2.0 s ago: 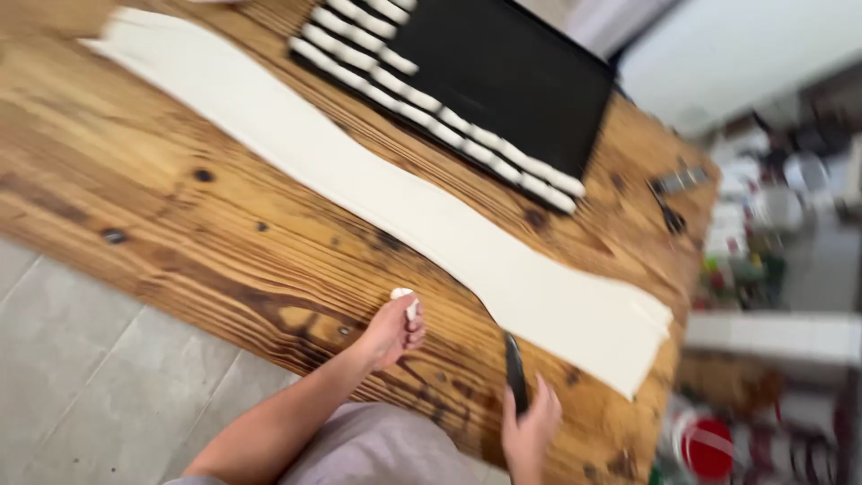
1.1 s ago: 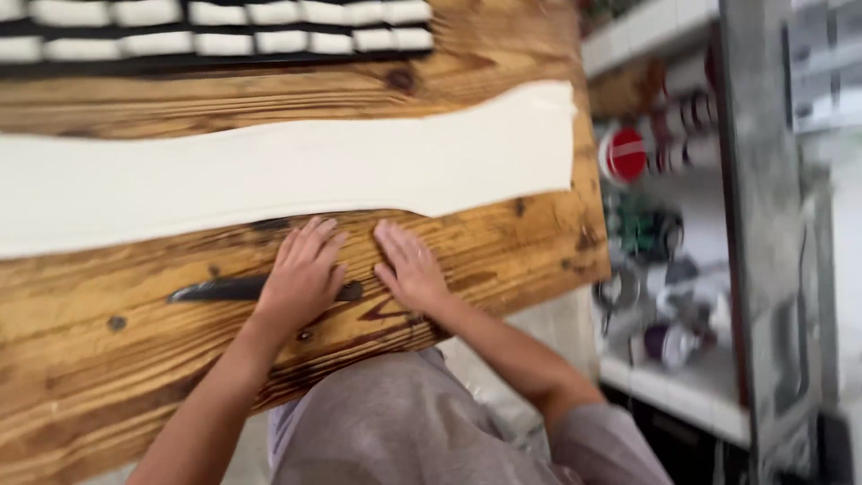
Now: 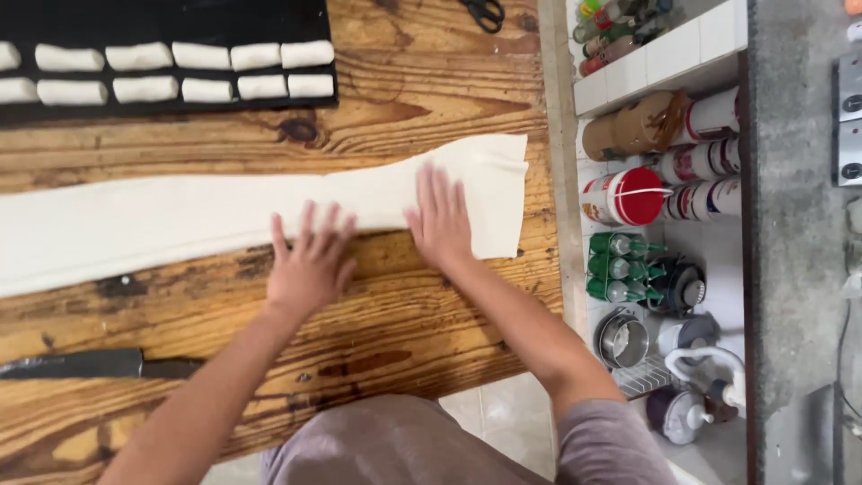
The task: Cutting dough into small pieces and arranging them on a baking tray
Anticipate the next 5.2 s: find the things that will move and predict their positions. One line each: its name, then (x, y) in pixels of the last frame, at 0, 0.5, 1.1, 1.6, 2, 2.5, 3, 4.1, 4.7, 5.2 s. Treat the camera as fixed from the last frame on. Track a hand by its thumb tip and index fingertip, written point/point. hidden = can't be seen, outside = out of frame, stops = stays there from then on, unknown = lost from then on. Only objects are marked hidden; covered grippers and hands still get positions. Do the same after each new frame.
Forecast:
kitchen knife with dark handle: (105, 364) (105, 364) (105, 364) (105, 364) (105, 364) (105, 364) (148, 351) outside outside outside
long flat dough sheet: (242, 216) (271, 210) (282, 215) (281, 211) (283, 211) (159, 222) (229, 195) stops
left hand: (358, 269)/(361, 228) (423, 266)/(430, 224) (452, 244)/(458, 206) (448, 218)/(450, 209) (444, 256)/(446, 215) (197, 275)/(161, 242) outside outside outside outside
right hand: (403, 223)/(415, 184) (440, 248)/(445, 214) (494, 211)/(499, 179) (494, 220)/(489, 208) (482, 223)/(492, 189) (455, 235)/(467, 208) (187, 393)/(165, 358) outside outside outside

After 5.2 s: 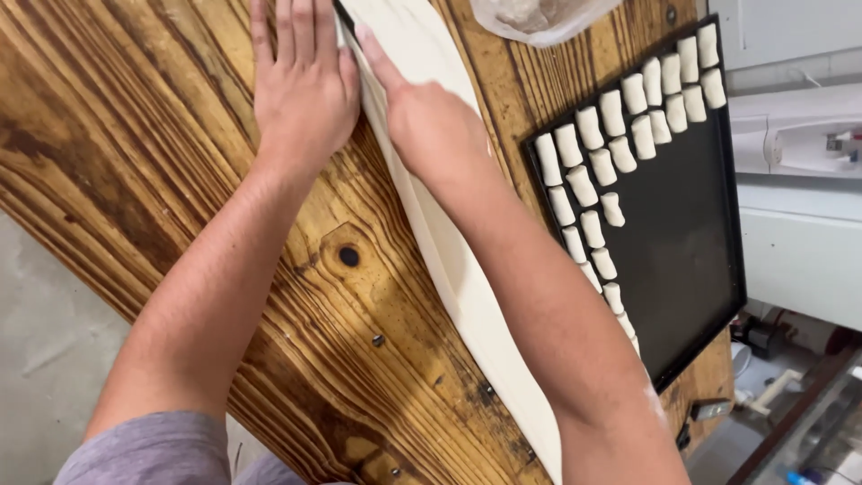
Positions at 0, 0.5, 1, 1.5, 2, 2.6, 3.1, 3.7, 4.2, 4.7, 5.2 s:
kitchen knife with dark handle: (346, 19) (457, 278) (529, 421) outside outside outside outside (385, 323) (289, 105) (284, 45) (340, 157)
right hand: (410, 107)/(368, 34) (507, 355)/(486, 305) outside/(562, 455) outside outside outside outside (375, 382)/(417, 334) (211, 130)/(303, 76) (174, 54)/(280, 0) (246, 162)/(344, 126)

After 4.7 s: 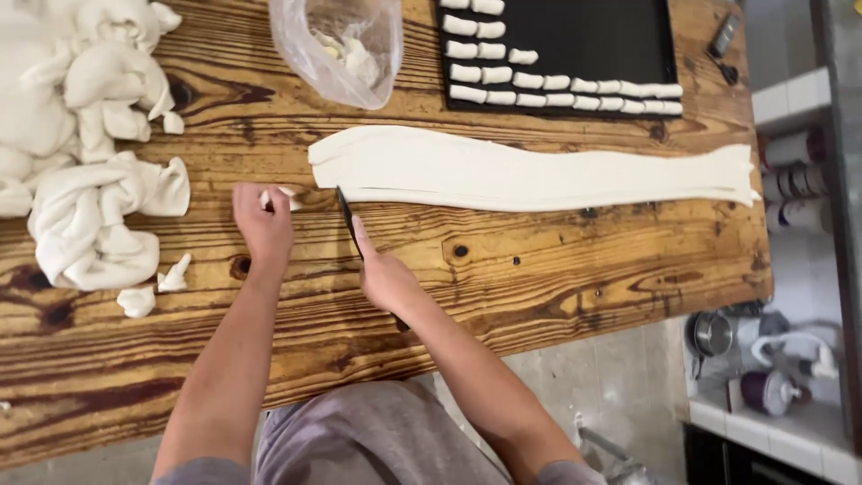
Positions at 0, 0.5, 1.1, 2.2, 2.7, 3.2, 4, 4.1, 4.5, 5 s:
kitchen knife with dark handle: (352, 229) (424, 231) (501, 231) (629, 216) (692, 210) (734, 211) (770, 210) (781, 215) (781, 199) (790, 203)
pointed dough scrap: (277, 199) (278, 197) (252, 194) stops
left hand: (277, 190)/(275, 198) (299, 200)/(285, 181) (379, 245)/(364, 229) (418, 253)/(400, 242) (578, 289)/(564, 271) (611, 290)/(600, 273) (678, 262)/(674, 243) (711, 249)/(714, 227) (734, 222)/(737, 196) (750, 225)/(751, 200)
right hand: (366, 280)/(355, 224) (423, 276)/(422, 225) (509, 262)/(512, 216) (637, 256)/(637, 216) (697, 247)/(696, 208) (732, 235)/(734, 201) (773, 232)/(770, 205) (785, 239)/(781, 212) (779, 226)/(784, 198) (790, 223)/(791, 200)

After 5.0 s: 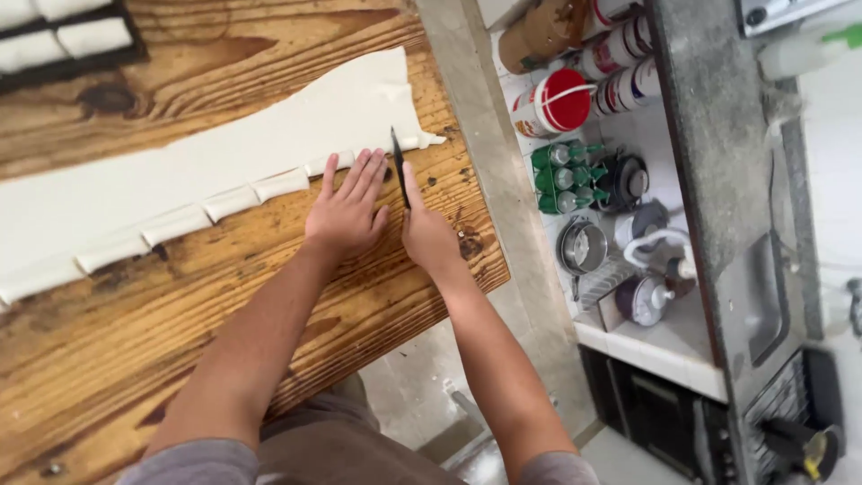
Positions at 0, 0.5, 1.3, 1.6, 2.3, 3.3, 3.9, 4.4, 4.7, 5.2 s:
kitchen knife with dark handle: (401, 172) (391, 261) (338, 290) stops
left hand: (389, 212)/(386, 163) (307, 244)/(299, 209) outside outside outside outside outside outside outside outside
right hand: (406, 215)/(406, 166) (400, 298)/(403, 260) outside outside outside outside outside outside outside outside

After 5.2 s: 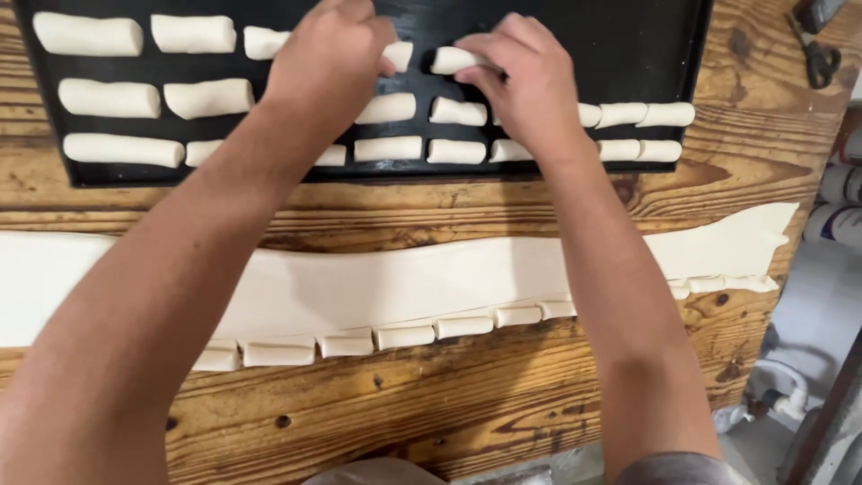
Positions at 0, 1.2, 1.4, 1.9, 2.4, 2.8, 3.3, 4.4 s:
small dough roll: (393, 57) (381, 45) stops
small dough roll: hidden (144, 354) (99, 434) (186, 358) (298, 261) (505, 55) (514, 64) (517, 48)
small dough roll: (215, 357) (200, 370) (134, 448) (281, 378) (444, 300) (582, 80) (570, 72) (582, 67)
small dough roll: (277, 353) (277, 353) (277, 353) (277, 353) (277, 353) (277, 353) hidden (237, 449)
small dough roll: (346, 345) (346, 345) (346, 345) (346, 345) (346, 345) (346, 345) (346, 345) (352, 413)
left hand: (377, 61)/(367, 59) (115, 386)/(122, 366) (84, 467)/(90, 447) (59, 430)/(8, 376) (327, 277)/(319, 253) (514, 84)/(530, 52) (483, 89)/(506, 91) (222, 479)/(236, 453)
right hand: (454, 64)/(461, 43) (164, 392)/(158, 381) (152, 454)/(141, 451) outside/(68, 426) (445, 324)/(427, 289) (589, 94)/(594, 70) (585, 83)/(599, 34) (364, 424)/(339, 422)

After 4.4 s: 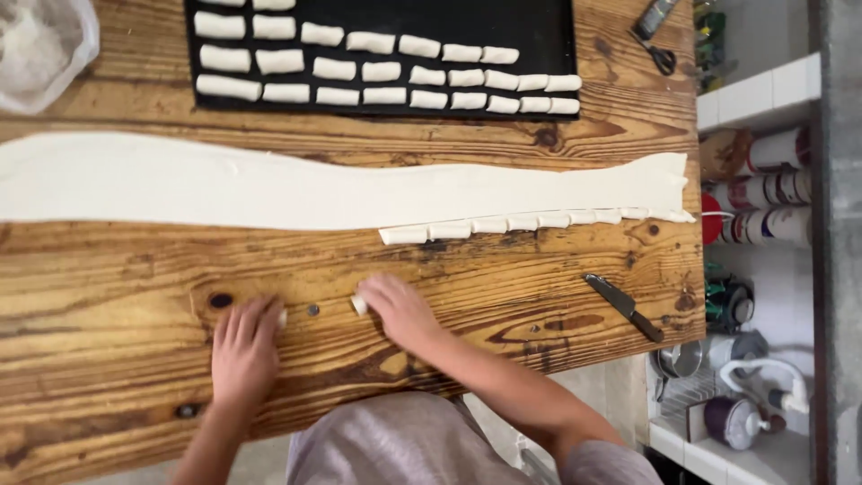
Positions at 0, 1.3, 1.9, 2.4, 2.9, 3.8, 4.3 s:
small dough roll: (275, 318) (550, 51) (530, 55) stops
small dough roll: (364, 302) (605, 86) (556, 58) stops
small dough roll: (404, 234) (404, 234) (404, 234) (404, 234) (411, 226) (295, 248) (289, 208)
small dough roll: (450, 230) (450, 230) (450, 230) (450, 230) (476, 222) (406, 251) (410, 212)
left hand: (265, 332)/(278, 305) (546, 61)/(554, 49) (507, 56)/(526, 58) (487, 122)/(490, 111) (456, 241)/(456, 206) (328, 264)/(314, 225) (297, 203)/(294, 229)
right hand: (375, 302)/(355, 296) (618, 76)/(618, 67) (567, 46)/(561, 44) (576, 58)/(574, 38) (469, 236)/(474, 200) (378, 270)/(382, 233) (405, 211)/(414, 195)

